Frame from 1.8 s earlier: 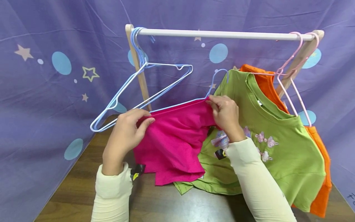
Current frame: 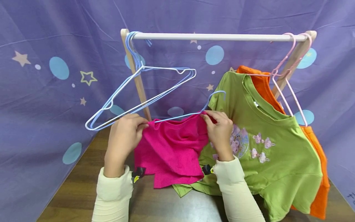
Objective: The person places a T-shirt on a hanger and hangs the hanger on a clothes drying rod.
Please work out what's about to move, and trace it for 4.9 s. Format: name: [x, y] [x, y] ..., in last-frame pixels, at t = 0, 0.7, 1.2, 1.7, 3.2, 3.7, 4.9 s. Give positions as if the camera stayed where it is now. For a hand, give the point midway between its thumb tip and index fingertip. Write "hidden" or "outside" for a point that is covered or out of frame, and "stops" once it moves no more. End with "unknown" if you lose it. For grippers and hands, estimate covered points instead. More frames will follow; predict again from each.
magenta T-shirt: [174, 149] [176, 150] [177, 150] [176, 147] [174, 148] [172, 147] [164, 145]
light blue wire hanger: [201, 112] [200, 112] [202, 112] [204, 111] [204, 112] [202, 112] [168, 104]
left hand: [142, 124] [153, 119] [163, 118] [142, 122] [136, 118] [141, 121] [128, 118]

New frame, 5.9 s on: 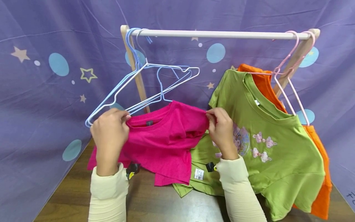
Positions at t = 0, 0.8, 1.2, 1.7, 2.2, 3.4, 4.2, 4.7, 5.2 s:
magenta T-shirt: [164, 141] [165, 141] [165, 144] [165, 148] [165, 148] [166, 143] stops
light blue wire hanger: [163, 99] [166, 100] [173, 105] [177, 115] [176, 111] [172, 101] [173, 104] [173, 102] [170, 103]
left hand: [123, 115] [124, 114] [130, 116] [135, 118] [136, 121] [134, 116] [133, 116] [135, 116] [141, 115]
right hand: [204, 113] [212, 114] [200, 112] [192, 129] [192, 121] [202, 109] [204, 113] [207, 113] [207, 113]

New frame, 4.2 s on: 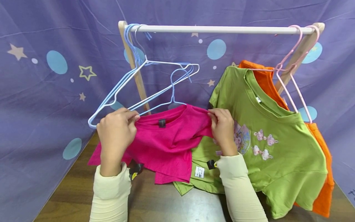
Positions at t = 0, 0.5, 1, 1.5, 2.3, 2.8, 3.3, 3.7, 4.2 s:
light blue wire hanger: [173, 102] [173, 99] [170, 101] [167, 100] [177, 105] [180, 102] [184, 102] stops
left hand: [132, 114] [135, 114] [140, 113] [137, 112] [147, 114] [137, 116] [138, 118] [140, 117] [143, 117]
right hand: [205, 111] [207, 110] [208, 110] [208, 111] [197, 112] [202, 110] [204, 109] [204, 109] [203, 107]

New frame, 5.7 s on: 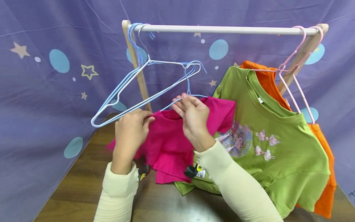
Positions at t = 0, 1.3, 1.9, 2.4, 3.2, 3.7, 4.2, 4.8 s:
magenta T-shirt: [172, 139] [189, 139] [201, 136] [220, 129] [238, 126] [242, 134] stops
light blue wire hanger: [189, 94] [224, 68] [242, 59] [266, 49] [281, 51] [279, 64] [278, 69] [277, 69]
left hand: [149, 116] [152, 126] [145, 114] [147, 112] stops
right hand: [178, 95] [214, 73] [233, 61] [254, 52] [274, 60] [275, 68] [273, 74] [273, 77]

